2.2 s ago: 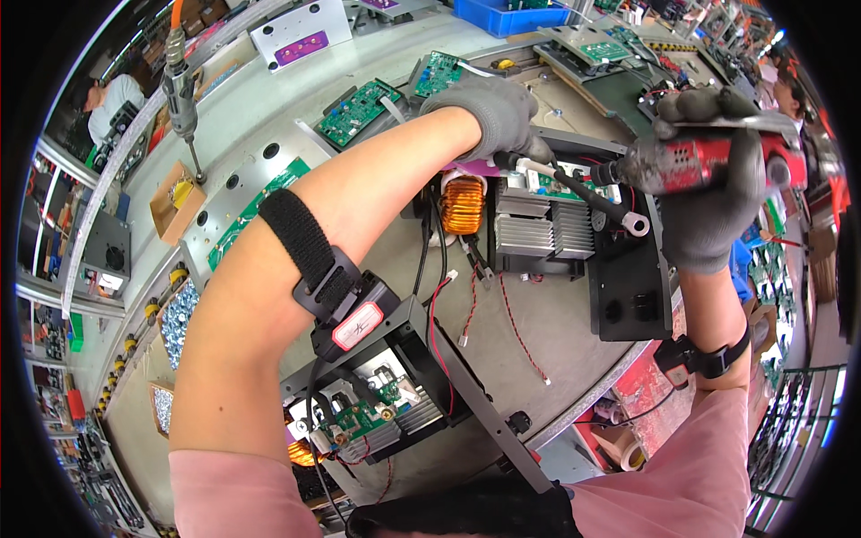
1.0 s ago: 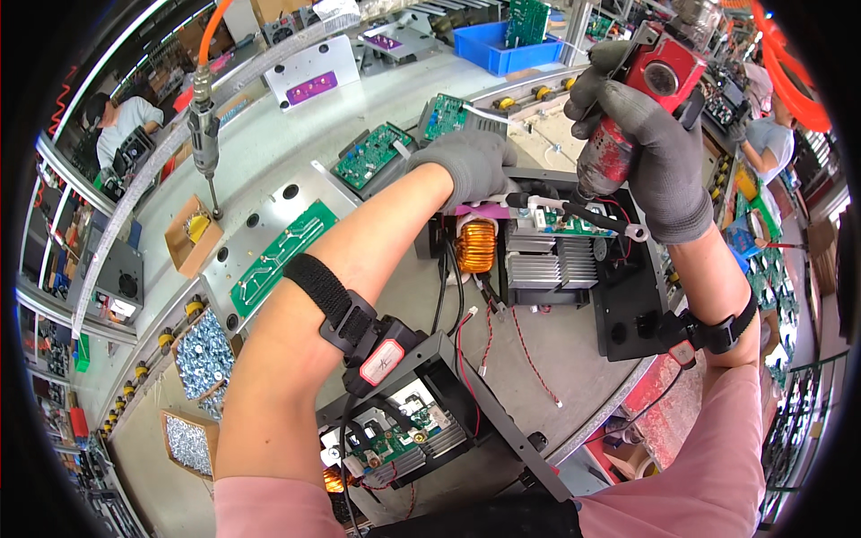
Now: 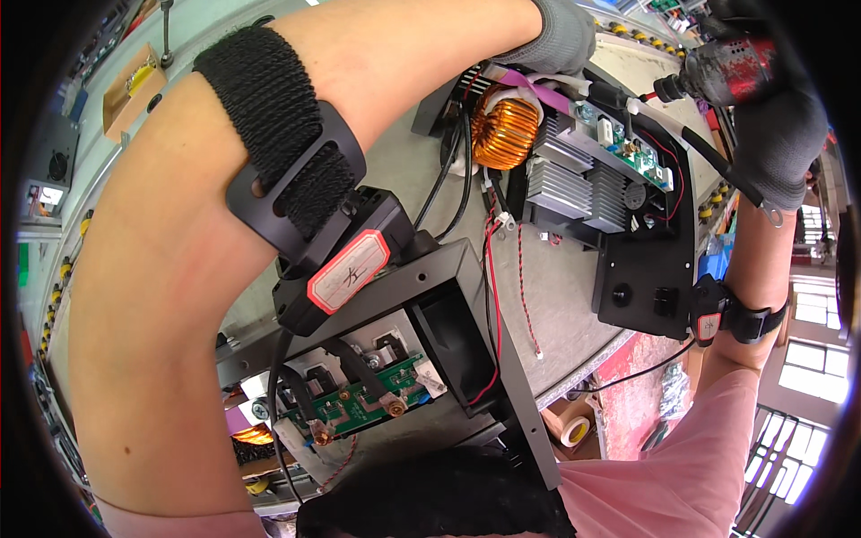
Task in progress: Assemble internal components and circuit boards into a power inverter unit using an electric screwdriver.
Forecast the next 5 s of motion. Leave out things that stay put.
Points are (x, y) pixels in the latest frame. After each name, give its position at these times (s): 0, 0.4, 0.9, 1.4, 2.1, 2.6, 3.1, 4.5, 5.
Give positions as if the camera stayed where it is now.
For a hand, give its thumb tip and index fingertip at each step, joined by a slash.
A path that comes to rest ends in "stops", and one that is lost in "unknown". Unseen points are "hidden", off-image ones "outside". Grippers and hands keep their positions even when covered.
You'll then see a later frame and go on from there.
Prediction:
red power screwdriver: (749, 86) (710, 84) hidden hidden hidden hidden hidden (820, 195) (833, 211)
black cable with ring terminal: (702, 147) (703, 149) hidden hidden (672, 143) (655, 123) (639, 107) (642, 137) (638, 133)
left hand: (567, 80)/(554, 61) (559, 66)/(554, 59) (570, 17)/(590, 31) (738, 85)/(740, 94) (692, 88)/(687, 85) (700, 75)/(661, 93) (657, 117)/(626, 119) (637, 126)/(612, 87) (634, 111)/(626, 77)

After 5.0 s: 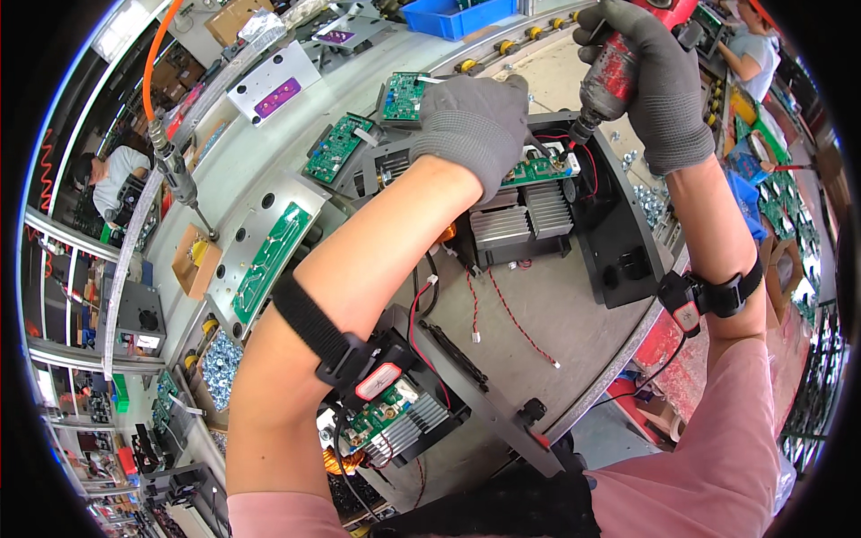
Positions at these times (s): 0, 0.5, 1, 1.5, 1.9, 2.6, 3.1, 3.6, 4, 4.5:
red power screwdriver: (622, 61) (569, 73) (560, 42) (546, 59) outside (717, 321) (701, 378) stops
black cable with ring terminal: (535, 143) (534, 144) (530, 140) (529, 137) (520, 134) (505, 134) (498, 134) (500, 134) (489, 136) hidden
left hand: (517, 130)/(499, 106) (525, 144)/(483, 116) (481, 139)/(466, 125) (473, 142)/(450, 134) (470, 136)/(452, 125) (444, 156)/(436, 131) (444, 154)/(438, 130) (443, 147)/(439, 125) (440, 148)/(439, 125) (452, 148)/(461, 127)
right hand: (623, 11)/(598, 17) outside/(551, 8) (540, 12)/(531, 8) (536, 10)/(523, 13) outside (709, 325)/(727, 297) (535, 154)/(555, 135) (509, 137)/(542, 134) (502, 142)/(541, 134) (550, 143)/(548, 116)

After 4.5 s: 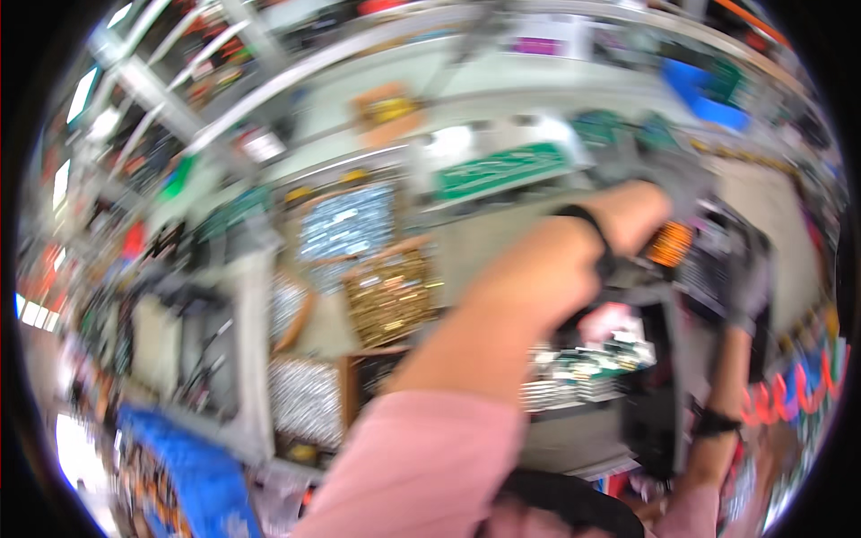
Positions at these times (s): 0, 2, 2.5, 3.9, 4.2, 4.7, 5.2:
black inverter chassis with coil and heatsinks: (706, 262) (706, 262) (706, 262) (706, 262) (706, 262) (711, 263) (695, 307)
black inverter chassis with coil and heatsinks: (592, 370) (592, 370) (592, 370) (580, 356) (579, 355) (575, 344) (536, 359)
left hand: (692, 203)/(700, 193) (694, 230)/(721, 203) (702, 229)/(718, 202) (479, 306)/(491, 263) (416, 312)/(421, 269) (456, 329)/(425, 266) (430, 283)/(438, 285)
right hand: (735, 247)/(744, 229) (775, 257)/(780, 259) (782, 314)/(780, 301) (597, 346)/(601, 291) (724, 374)/(733, 337) (750, 380)/(767, 340) (700, 451)/(703, 430)

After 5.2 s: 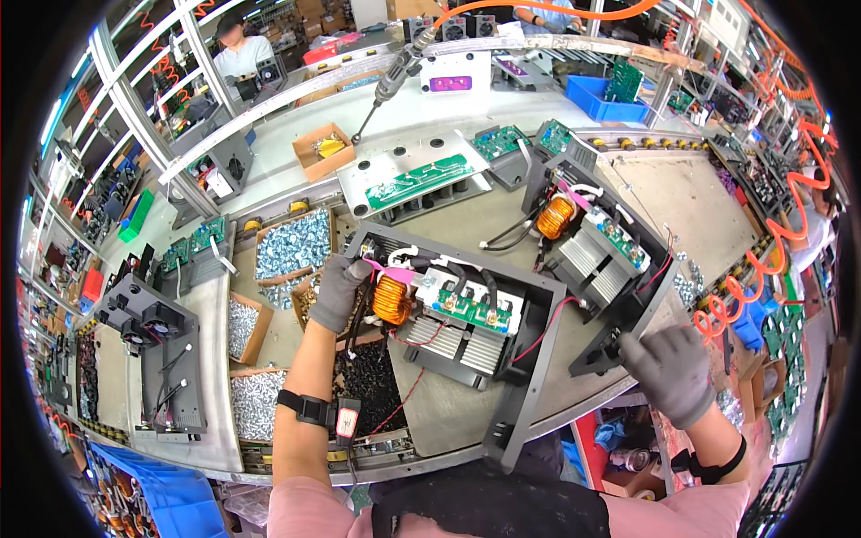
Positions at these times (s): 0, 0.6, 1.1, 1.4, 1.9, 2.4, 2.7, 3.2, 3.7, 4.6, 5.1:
black inverter chassis with coil and heatsinks: (599, 258) (609, 253) (639, 261) (647, 261) stops
black inverter chassis with coil and heatsinks: (464, 330) (477, 330) (472, 346) (473, 348) (486, 313) (523, 304) (548, 296) (563, 285) stops
green circuit board on dark panel: (565, 143) (565, 143) (565, 143) (565, 143) (565, 143) (565, 143) (565, 143) (565, 143) (565, 143) (607, 146) (600, 163)
green circuit board on dark panel: (506, 153) (506, 153) (506, 153) (506, 153) (506, 153) (506, 153) (506, 153) (506, 153) (540, 147) (561, 155) (561, 155)
left hand: (361, 264)/(371, 277) (376, 258)/(371, 269) (371, 262)/(369, 267) (370, 261)/(370, 267) (387, 284)/(370, 259) (427, 323)/(413, 297) (458, 312)/(442, 285) (566, 150)/(565, 148) (581, 182)/(583, 173) (586, 172)/(593, 164) (575, 190)/(576, 182)
right hand: (640, 366)/(629, 341) (642, 344)/(664, 317) (714, 286)/(718, 264) (531, 431)/(509, 418) (575, 350)/(594, 339) (645, 340)/(629, 321) (605, 381)/(613, 362) unknown

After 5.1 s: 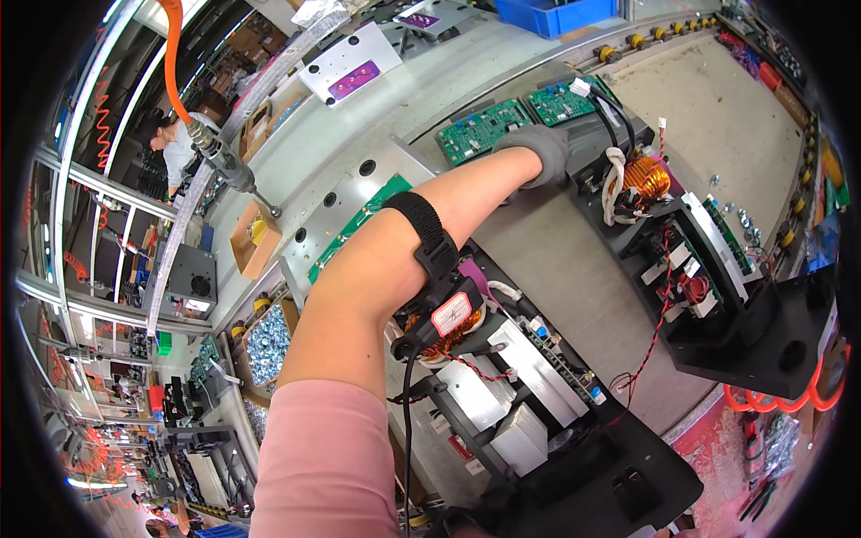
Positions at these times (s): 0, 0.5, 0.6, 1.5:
black inverter chassis with coil and heatsinks: (686, 265) (686, 265) (686, 265) (701, 250)
black inverter chassis with coil and heatsinks: (518, 390) (518, 390) (518, 390) (545, 376)
green circuit board on dark panel: (572, 114) (556, 133) (556, 133) (564, 159)
green circuit board on dark panel: (490, 141) (490, 141) (490, 141) (505, 171)
grey conveyor pallet board: (579, 282) (579, 282) (579, 282) (605, 334)
left hand: (552, 164)/(553, 147) (324, 140)/(337, 104) (281, 297)/(284, 265) (461, 454)/(463, 443)

